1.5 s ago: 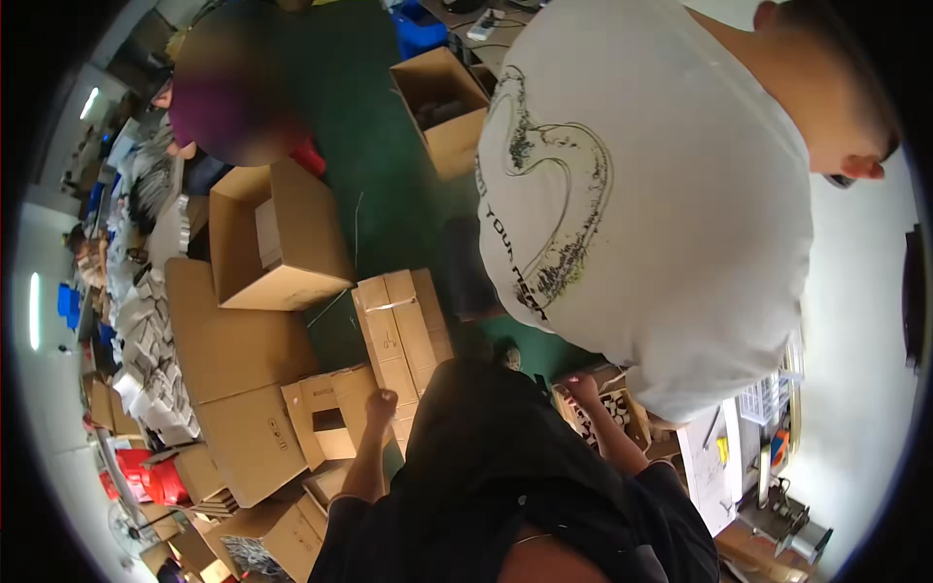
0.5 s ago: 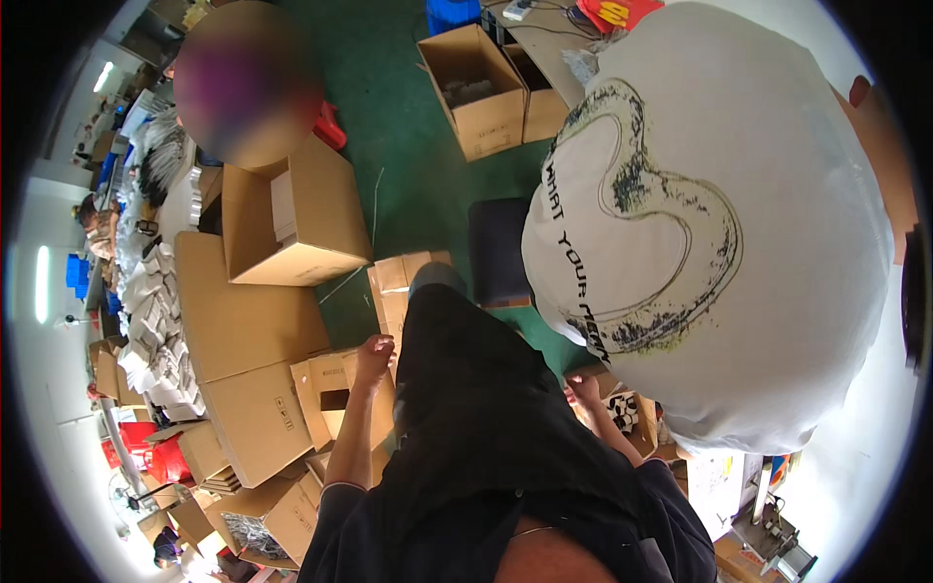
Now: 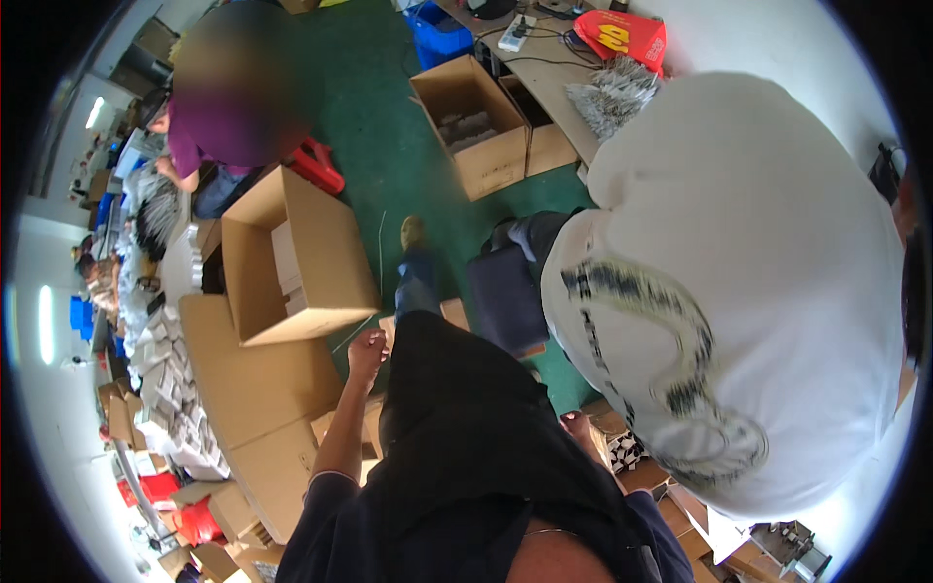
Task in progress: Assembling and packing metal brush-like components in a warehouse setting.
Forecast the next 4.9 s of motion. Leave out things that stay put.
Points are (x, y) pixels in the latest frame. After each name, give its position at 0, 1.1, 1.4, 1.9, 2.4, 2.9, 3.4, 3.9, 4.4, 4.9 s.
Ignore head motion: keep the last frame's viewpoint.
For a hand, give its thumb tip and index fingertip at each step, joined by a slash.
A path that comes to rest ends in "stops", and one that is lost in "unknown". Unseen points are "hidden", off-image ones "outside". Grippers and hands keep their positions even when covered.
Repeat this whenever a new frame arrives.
small bunch of white wire brushes: hidden hidden hidden hidden hidden hidden (470, 115) (444, 69) (417, 43) (410, 33)
left hand: (382, 335)/(385, 335) (355, 143)/(357, 145) (393, 101)/(396, 103) (440, 113)/(441, 115) (458, 148)/(460, 149) (463, 143)/(470, 143) (474, 123)/(472, 122) (444, 70)/(445, 73) (418, 43)/(420, 47) (414, 34)/(420, 35)
right hand: (562, 414)/(562, 418) (468, 267)/(471, 276) (426, 237)/(425, 244) (392, 173)/(392, 179) (381, 172)/(384, 177) (387, 175)/(388, 179) (390, 174)/(390, 179) (419, 97)/(419, 102) (399, 106)/(402, 107) (386, 138)/(388, 139)

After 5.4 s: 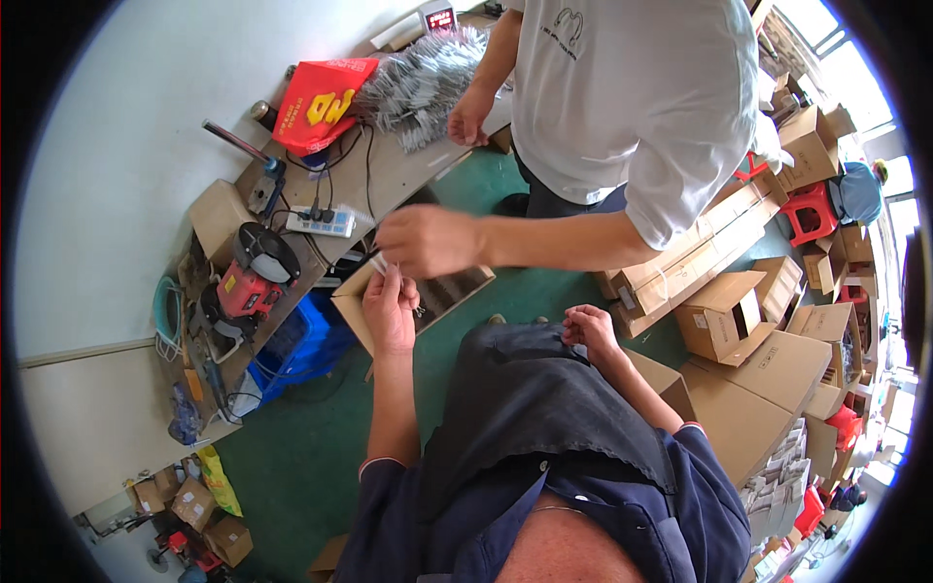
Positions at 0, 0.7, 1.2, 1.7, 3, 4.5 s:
small bunch of white wire brushes: (389, 273) (444, 292) (459, 286) (469, 282) (453, 303) (456, 291)
left hand: (392, 268)/(397, 260) (450, 288)/(458, 284) (464, 280)/(470, 275) (474, 276)/(479, 272) (458, 298)/(463, 293) (461, 286)/(466, 281)
right hand: (573, 312)/(568, 314) (572, 316)/(567, 319) (585, 276)/(583, 282) (599, 260)/(595, 266) (588, 283)/(584, 287) (592, 266)/(590, 266)

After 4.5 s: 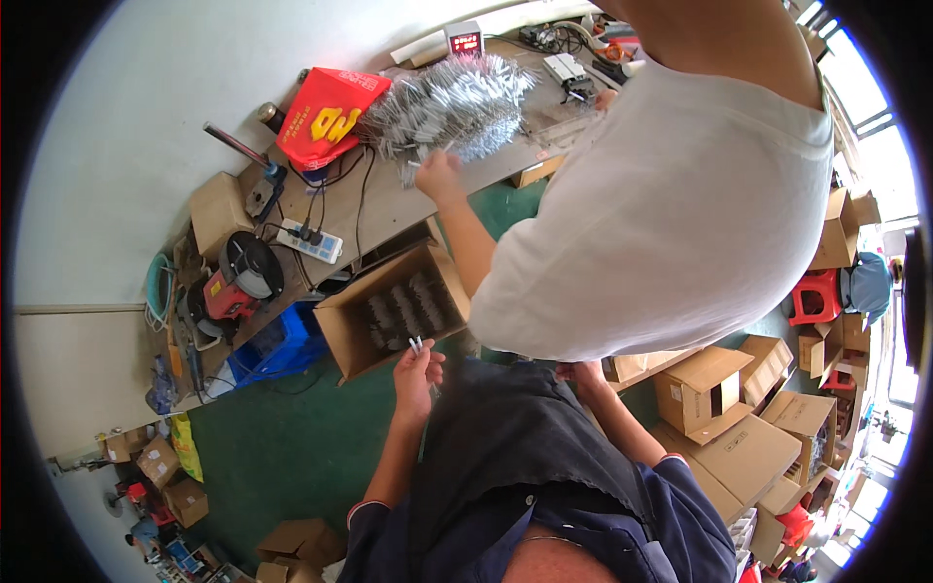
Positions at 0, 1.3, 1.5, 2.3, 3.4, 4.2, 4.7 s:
small bunch of white wire brushes: (420, 351) (410, 314) (416, 325) (434, 310) (428, 296) stops
left hand: (424, 348)/(432, 343) (416, 311)/(423, 310) (422, 324)/(426, 329) (438, 311)/(441, 317) (433, 298)/(436, 301) stops
right hand: (564, 346)/(562, 344) (560, 362)/(557, 364) (581, 349)/(577, 351) (609, 321)/(605, 323) (569, 222)/(566, 226) (550, 100)/(554, 94) (545, 116)/(542, 105)

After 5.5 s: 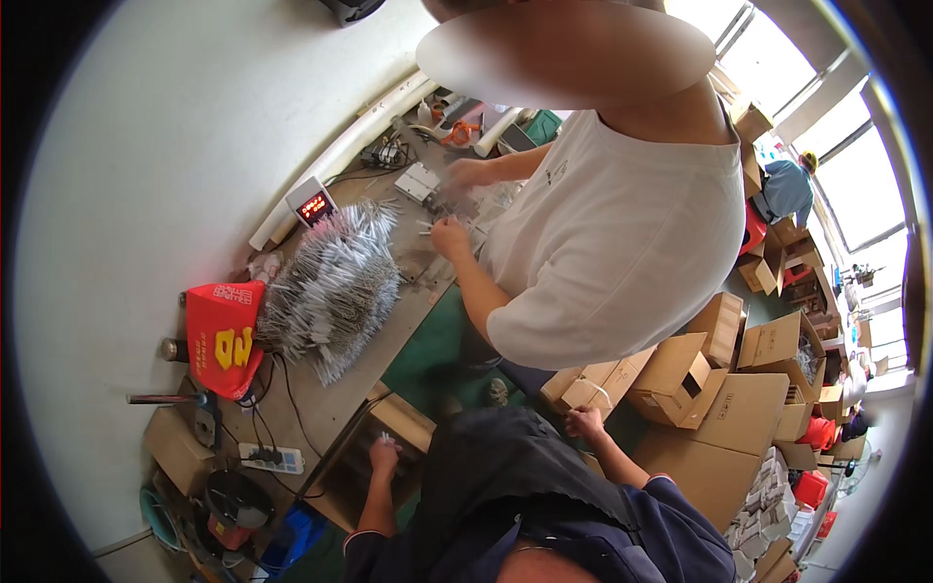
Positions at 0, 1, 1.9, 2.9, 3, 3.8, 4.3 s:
small bunch of white wire brushes: (386, 440) (427, 533) (385, 492) hidden hidden hidden hidden
left hand: (389, 440)/(393, 442) (408, 501)/(422, 492) (383, 494)/(384, 493) (379, 481)/(377, 477) (379, 481)/(377, 478) (392, 536)/(393, 536) (460, 548)/(455, 546)
right hand: (569, 411)/(568, 412) (595, 439)/(593, 442) (518, 526)/(523, 522) (515, 505)/(519, 509) (512, 506)/(517, 509) (525, 497)/(525, 492) (613, 440)/(611, 441)

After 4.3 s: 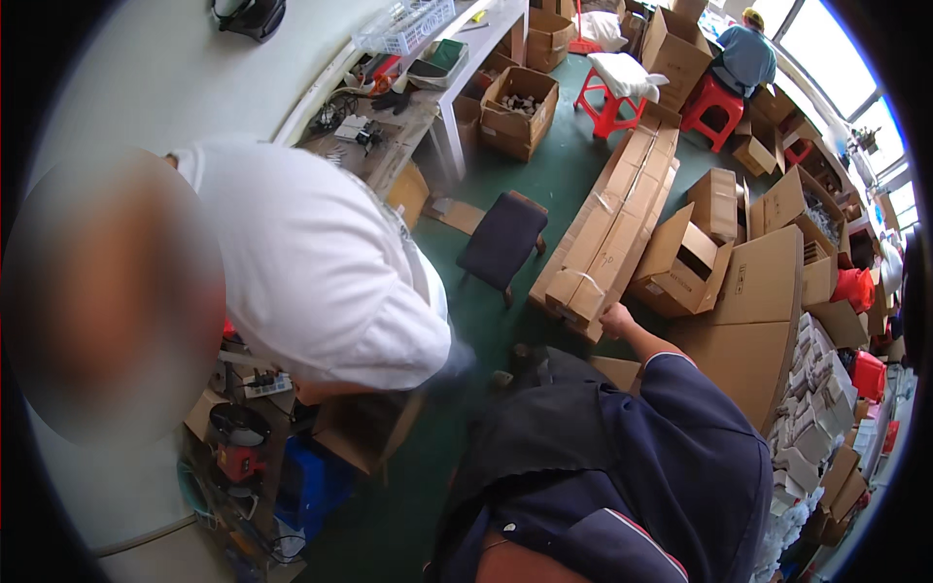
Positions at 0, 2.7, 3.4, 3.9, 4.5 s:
single white wire brush: hidden (404, 124) (432, 110) (430, 112) (445, 127)
left hand: (447, 458)/(444, 459) (497, 340)/(500, 343) (423, 241)/(415, 241) (424, 236)/(420, 237) (434, 159)/(431, 158)
right hand: (607, 327)/(606, 329) (407, 116)/(403, 116) (434, 114)/(437, 115) (435, 116)/(435, 118) (454, 131)/(453, 131)

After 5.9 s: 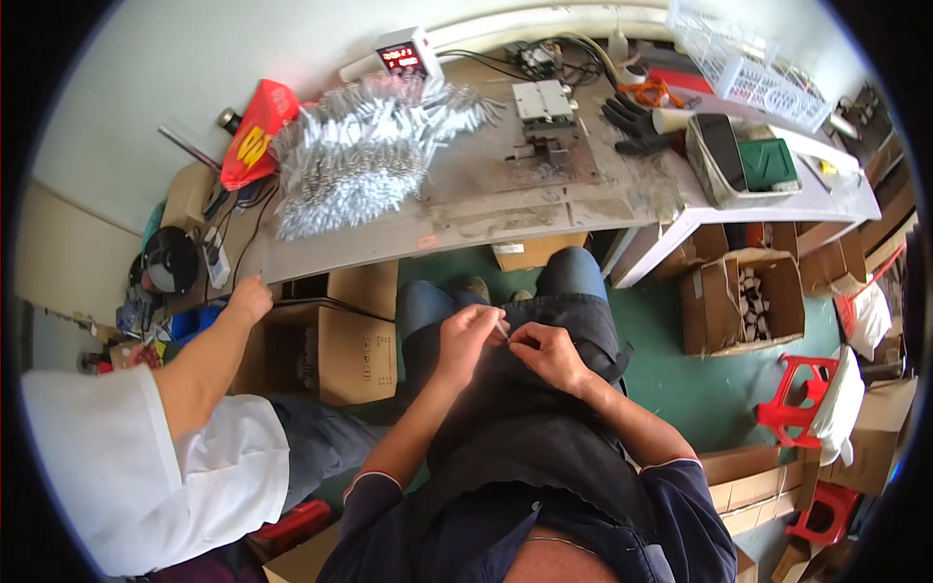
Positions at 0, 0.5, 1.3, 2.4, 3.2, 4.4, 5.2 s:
single white wire brush: (503, 331) (428, 310) (297, 362) hidden hidden hidden hidden
left hand: (493, 310)/(502, 314) (428, 313)/(442, 313) (290, 357)/(292, 359) (312, 368)/(314, 373) (281, 251)/(284, 248) (392, 140)/(362, 139) (380, 137)/(359, 128)
right hand: (514, 348)/(513, 341) (518, 326)/(517, 318) (527, 208)/(523, 202) (544, 210)/(542, 203) (496, 219)/(497, 214) (492, 211)/(495, 209) (492, 209)/(493, 206)

